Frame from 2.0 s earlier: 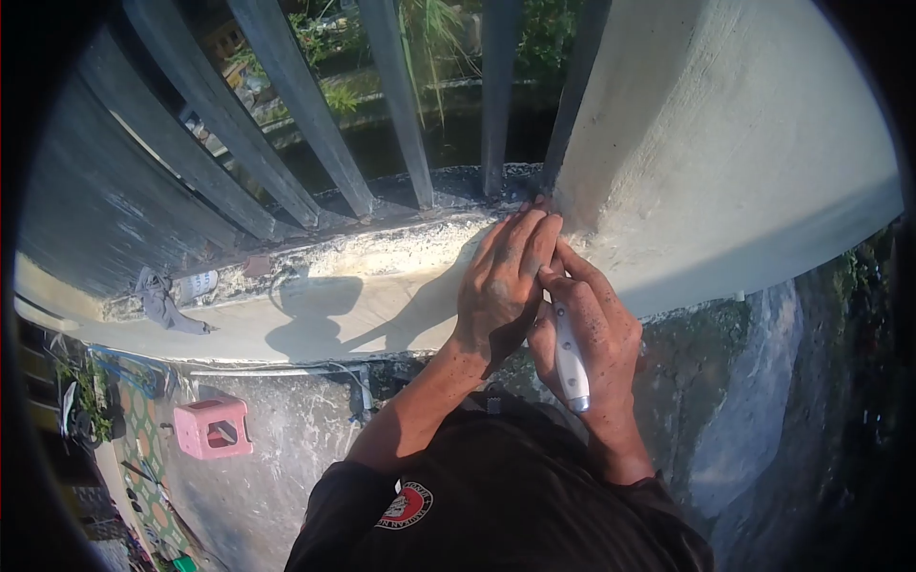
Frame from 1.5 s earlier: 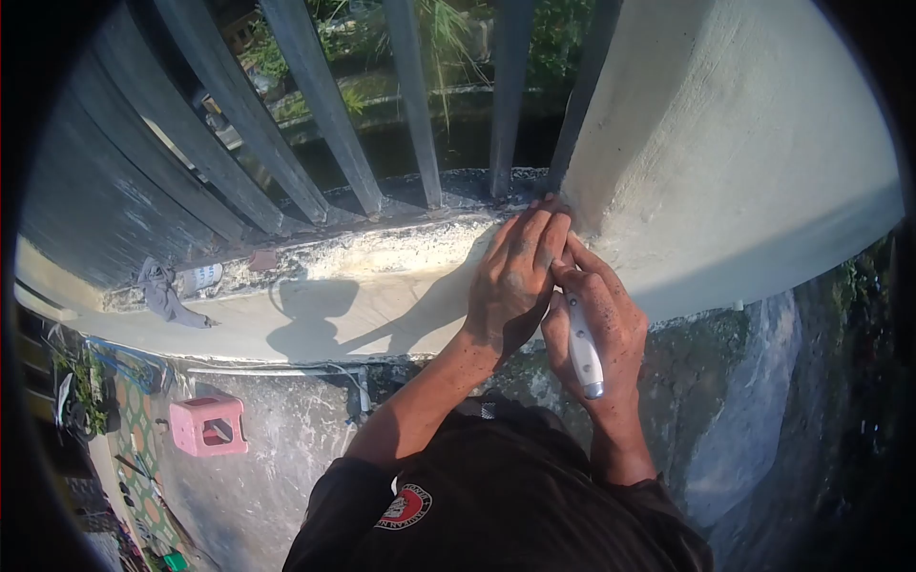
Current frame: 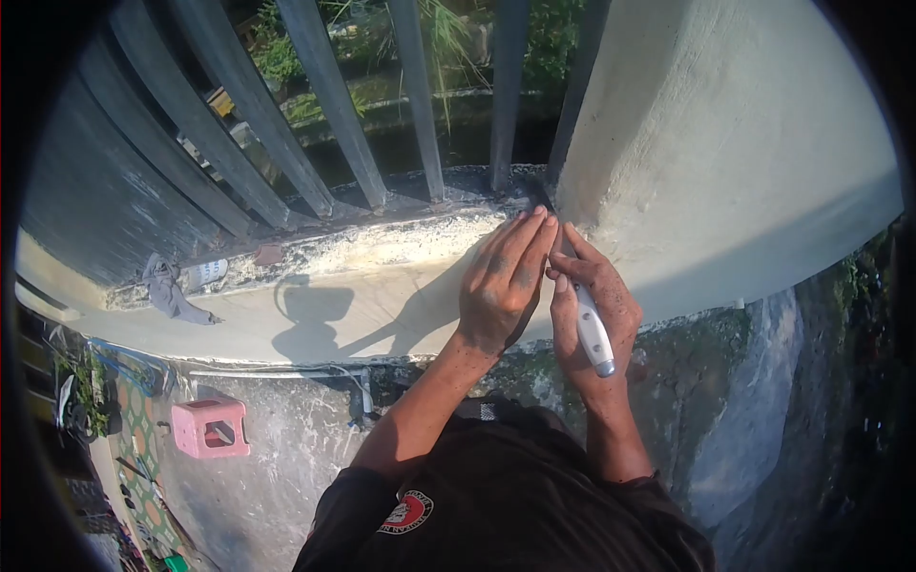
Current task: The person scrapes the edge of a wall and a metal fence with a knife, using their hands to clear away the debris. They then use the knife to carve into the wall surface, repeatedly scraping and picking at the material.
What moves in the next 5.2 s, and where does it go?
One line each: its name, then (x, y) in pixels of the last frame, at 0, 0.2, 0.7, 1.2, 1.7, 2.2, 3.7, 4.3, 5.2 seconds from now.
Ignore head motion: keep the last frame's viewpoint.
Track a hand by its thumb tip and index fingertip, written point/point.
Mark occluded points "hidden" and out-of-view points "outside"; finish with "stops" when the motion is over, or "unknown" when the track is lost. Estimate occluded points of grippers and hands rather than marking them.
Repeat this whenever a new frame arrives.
white-handled knife: (575, 283) (568, 284) (568, 270) (590, 263) (576, 272) (540, 277) (549, 286) (570, 258) (560, 254)
left hand: (539, 250)/(551, 216) (524, 250)/(536, 223) (525, 253)/(532, 219) (533, 255)/(542, 221) (558, 244)/(564, 206) (523, 243)/(532, 207) (538, 236)/(544, 201) (544, 224)/(554, 198) (534, 234)/(542, 197)
right hand: (556, 279)/(558, 260) (552, 281)/(551, 263) (553, 264)/(552, 247) (574, 259)/(574, 242) (566, 272)/(576, 233) (527, 281)/(539, 237) (521, 290)/(526, 279) (570, 319)/(564, 310) (526, 336)/(547, 335)

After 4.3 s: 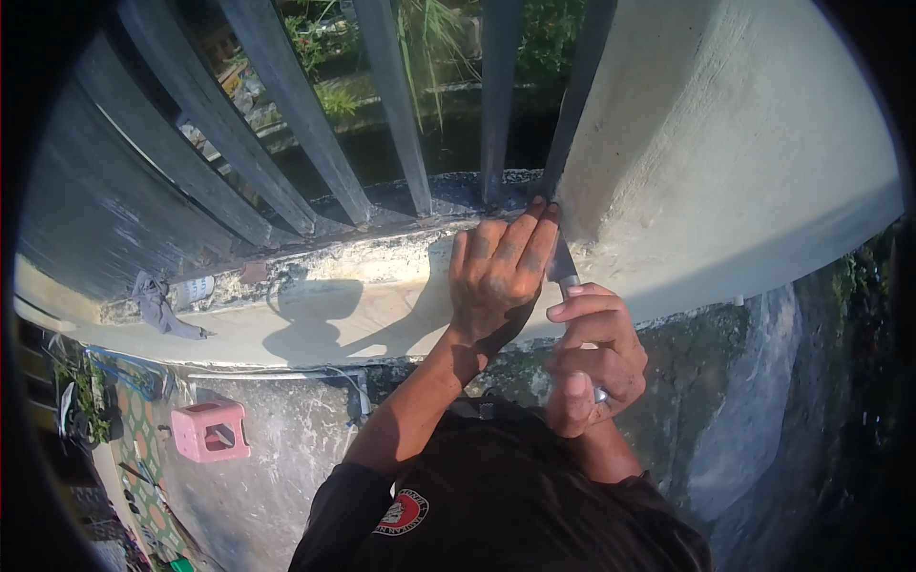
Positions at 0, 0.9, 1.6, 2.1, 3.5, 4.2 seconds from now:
white-handled knife: (567, 280) (556, 277) (539, 281) (523, 262) (540, 285) (549, 265)
left hand: (539, 238)/(550, 211) (528, 249)/(537, 211) (518, 255)/(536, 222) (507, 247)/(516, 207) (500, 263)/(525, 240) (514, 247)/(530, 232)
right hand: (565, 356)/(560, 340) (518, 373)/(541, 366) (525, 382)/(545, 378) (485, 354)/(514, 353) (564, 373)/(544, 376) (589, 325)/(572, 342)

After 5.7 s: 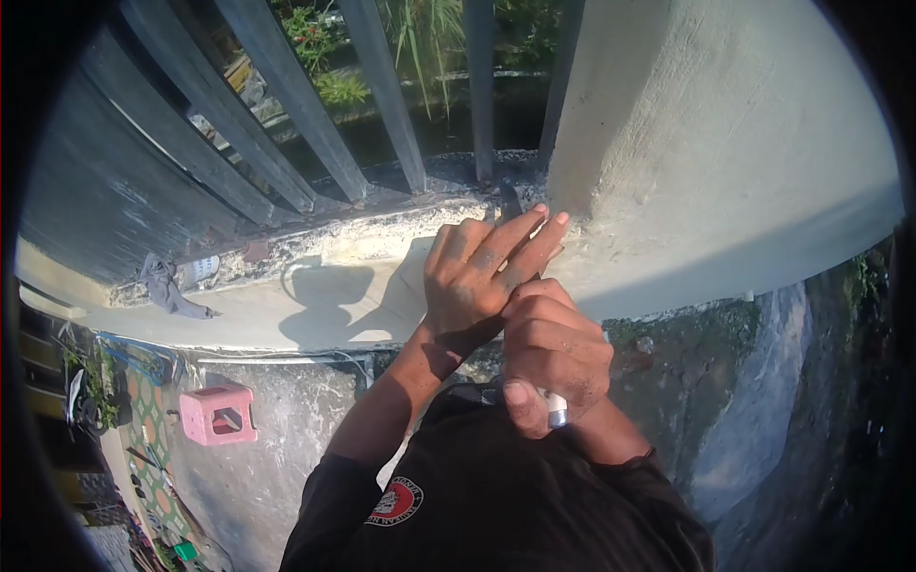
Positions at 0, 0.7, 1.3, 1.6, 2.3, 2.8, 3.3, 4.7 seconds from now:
white-handled knife: (535, 283) (536, 293) (552, 267) (555, 243) (549, 261) (545, 243) (532, 282) (532, 262)
left hand: (538, 251)/(555, 221) (529, 279)/(546, 257) (537, 262)/(550, 241) (538, 243)/(551, 221) (531, 260)/(545, 237) (528, 252)/(537, 227) (527, 242)/(540, 211) (525, 258)/(531, 221)
right hand: (502, 381)/(519, 370) (502, 371)/(511, 363) (515, 375)/(531, 366) (541, 314)/(540, 319) (513, 364)/(520, 352) (470, 319)/(501, 334) (472, 292)/(500, 314) (467, 368)/(499, 340)

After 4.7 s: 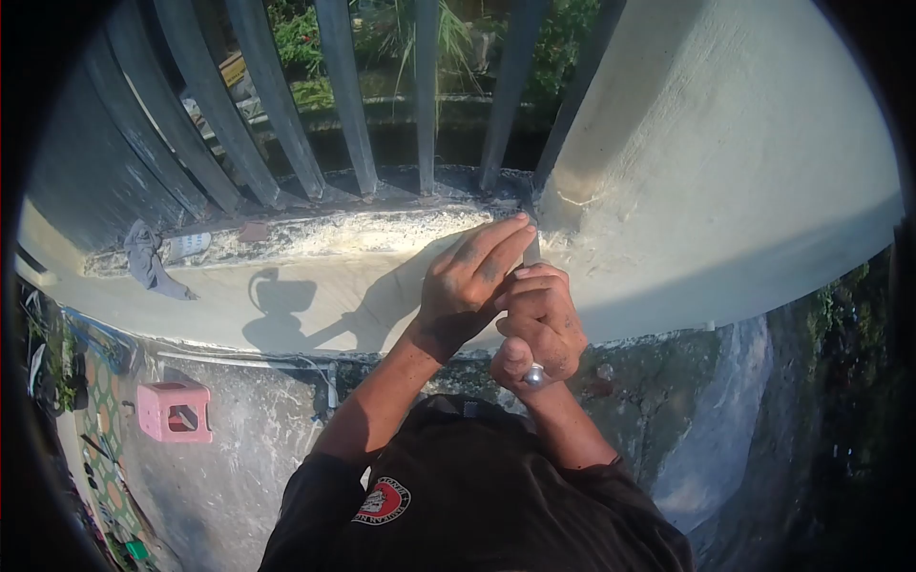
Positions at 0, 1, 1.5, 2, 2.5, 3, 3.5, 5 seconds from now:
white-handled knife: (532, 259) (536, 264) (521, 246) (521, 241) (530, 255) (526, 279) (499, 278) (448, 257)
left hand: (519, 261)/(531, 226) (559, 257)/(549, 214) (555, 257)/(540, 203) (554, 252)/(541, 199) (549, 260)/(546, 210) (525, 284)/(534, 256) (508, 266)/(512, 231) (466, 273)/(466, 224)
right hand: (479, 341)/(500, 325) (525, 337)/(531, 326) (508, 307)/(516, 318) (485, 290)/(507, 303) (523, 323)/(518, 331) (568, 388)/(525, 344) (491, 373)/(508, 347) (384, 318)/(431, 334)

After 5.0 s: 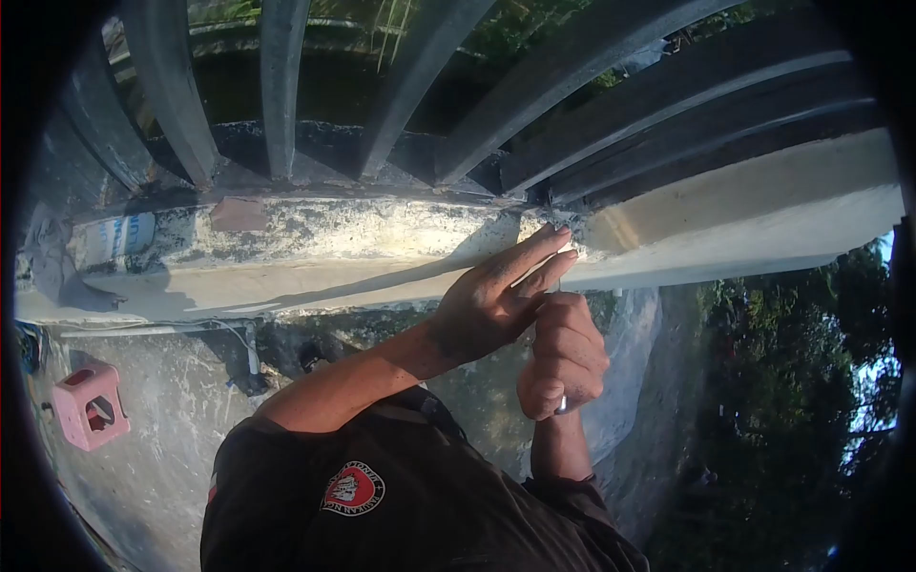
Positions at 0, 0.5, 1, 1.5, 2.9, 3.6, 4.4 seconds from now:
left hand: (541, 291)/(572, 255) (550, 289)/(570, 234) (539, 293)/(558, 239) (536, 288)/(566, 234) (536, 289)/(558, 236) (552, 279)/(568, 224) (545, 285)/(578, 234)
right hand: (540, 371)/(540, 364) (547, 404)/(545, 373) (539, 379)/(521, 363) (549, 378)/(533, 362) (550, 381)/(534, 358) (565, 369)/(544, 349) (563, 367)/(544, 355)

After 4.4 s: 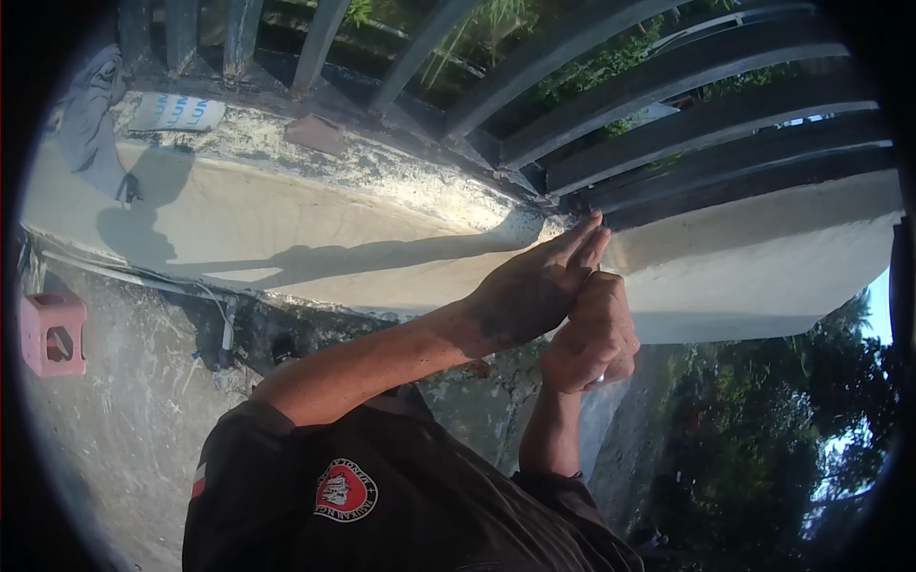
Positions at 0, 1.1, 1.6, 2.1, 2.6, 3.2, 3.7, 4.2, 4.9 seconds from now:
white-handled knife: (597, 272) (599, 261) (585, 266) (605, 261) (595, 297) (602, 302) (609, 328) (586, 294) (570, 295)
left hand: (567, 283)/(605, 238) (585, 275)/(616, 218) (570, 280)/(595, 220) (580, 274)/(605, 216) (567, 297)/(605, 253) (571, 301)/(608, 263) (589, 330)/(623, 301) (564, 288)/(597, 266) (554, 278)/(579, 270)
right hand: (601, 328)/(573, 330) (616, 326)/(579, 318) (594, 322)/(563, 319) (613, 330)/(582, 321) (606, 386)/(566, 358) (612, 382)/(576, 361) (606, 413)/(579, 390) (595, 376)/(550, 359) (555, 323)/(566, 304)

